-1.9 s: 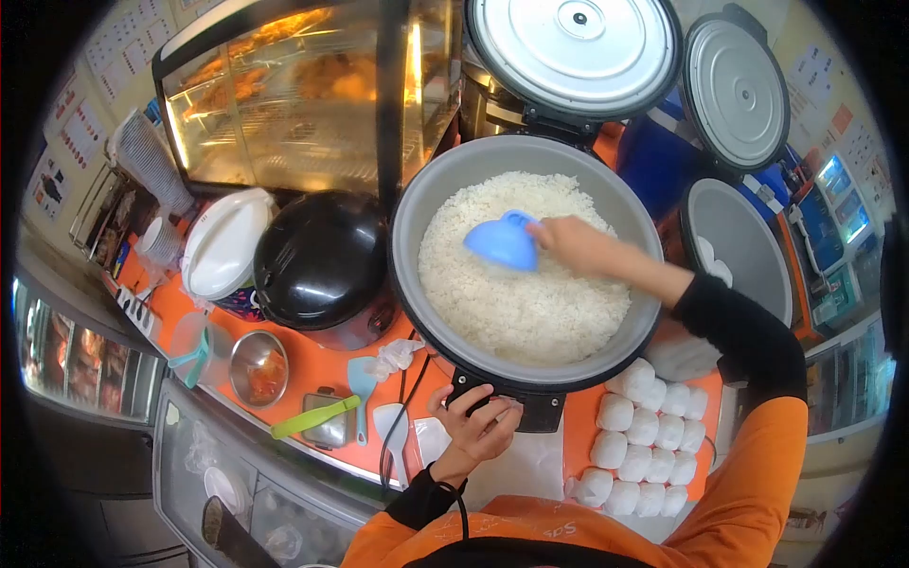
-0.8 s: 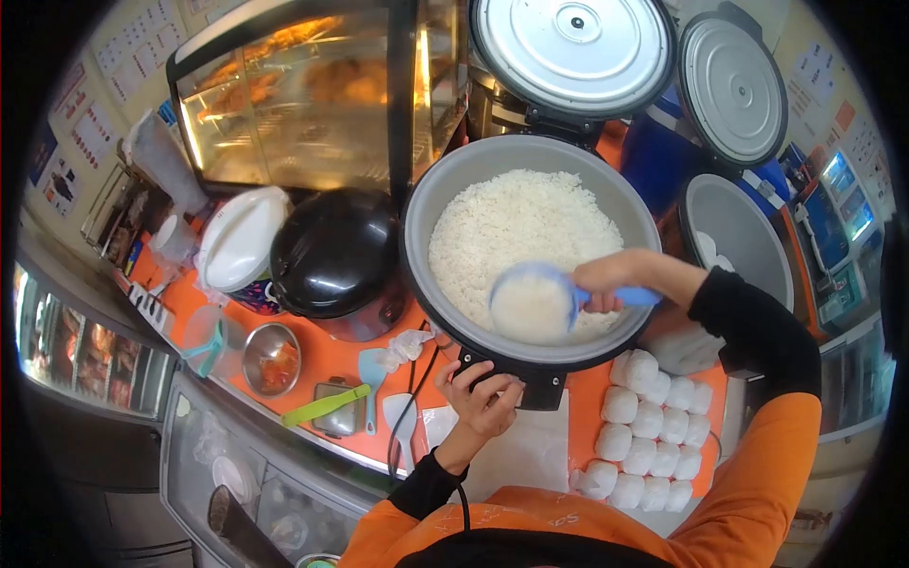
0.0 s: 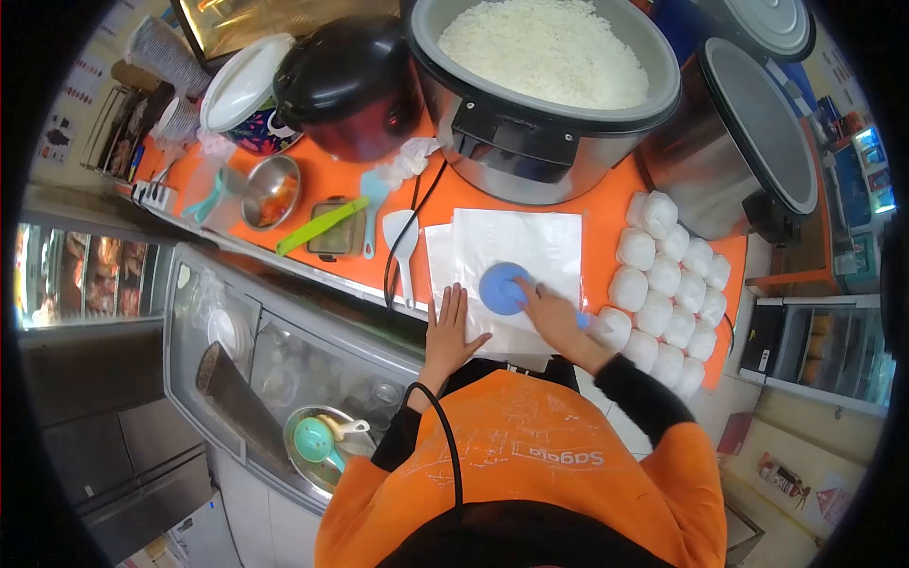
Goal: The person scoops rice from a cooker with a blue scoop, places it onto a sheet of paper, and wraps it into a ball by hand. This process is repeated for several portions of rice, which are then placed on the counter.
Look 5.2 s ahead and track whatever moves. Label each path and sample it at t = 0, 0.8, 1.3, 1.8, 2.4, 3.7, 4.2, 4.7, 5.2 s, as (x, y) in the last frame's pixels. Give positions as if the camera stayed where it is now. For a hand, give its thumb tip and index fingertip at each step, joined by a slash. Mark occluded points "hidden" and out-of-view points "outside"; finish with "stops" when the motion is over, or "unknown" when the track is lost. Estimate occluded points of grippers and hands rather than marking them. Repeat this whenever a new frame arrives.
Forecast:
blue plastic rice scoop: (517, 294) (580, 74) (531, 66) stops
white wrapping paper sheet: (517, 280) (519, 285) (517, 294) (511, 290) (507, 288) (508, 285) (503, 282) (508, 275) (641, 252)
left hand: (490, 335)/(463, 291) (484, 333)/(482, 326) (474, 341)/(485, 318) (456, 280)/(444, 274) (466, 277)/(456, 264) (474, 303)/(479, 283) (482, 287)/(487, 270) (530, 283)/(491, 259) (650, 271)/(638, 241)
right hand: (525, 296)/(528, 272) (706, 134)/(735, 101) (560, 327)/(559, 325) (554, 290)/(562, 277) (535, 272)/(546, 242) (543, 307)/(540, 294) (528, 285)/(522, 261) (518, 310)/(534, 267) (655, 258)/(656, 243)

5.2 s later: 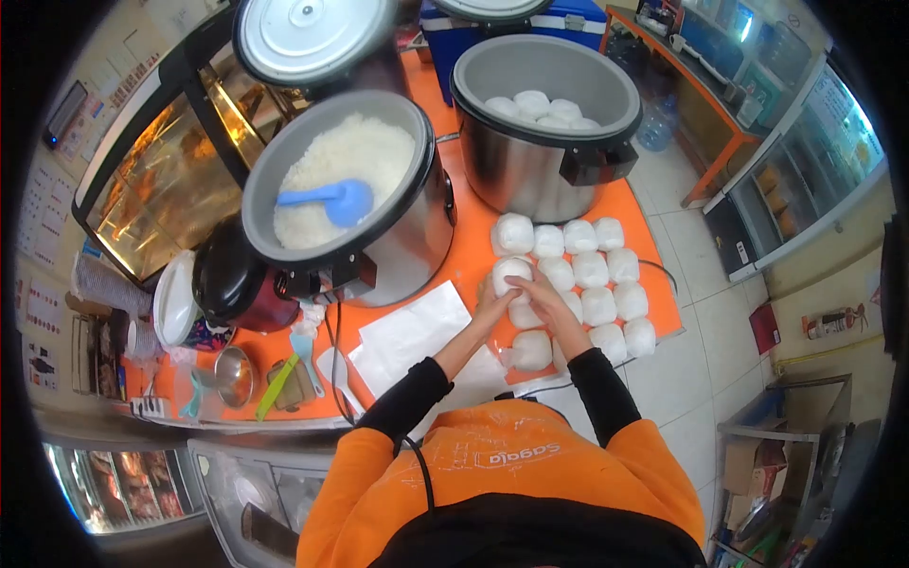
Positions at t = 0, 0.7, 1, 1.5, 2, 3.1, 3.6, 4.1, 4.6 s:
blue plastic rice scoop: (338, 200) (338, 200) (338, 200) (294, 186) (331, 229) (370, 229) (358, 172) (460, 331) (448, 313)
round portion of white rice: hidden hidden hidden hidden hidden (348, 242) (314, 180) (423, 334) (427, 363)
left hand: (519, 288)/(502, 270) (456, 297)/(445, 276) (323, 279)/(333, 273) (327, 279)/(333, 277) (330, 281)/(333, 282) (333, 279)/(332, 281) (328, 279)/(329, 275) (432, 406)/(388, 378) (434, 416)/(405, 387)
right hand: (508, 278)/(513, 261) (419, 173)/(414, 159) (317, 197)/(312, 199) (281, 177)/(297, 169) (304, 216)/(336, 211) (326, 205)/(369, 205) (325, 174)/(335, 179) (440, 313)/(444, 331) (432, 338)/(433, 307)

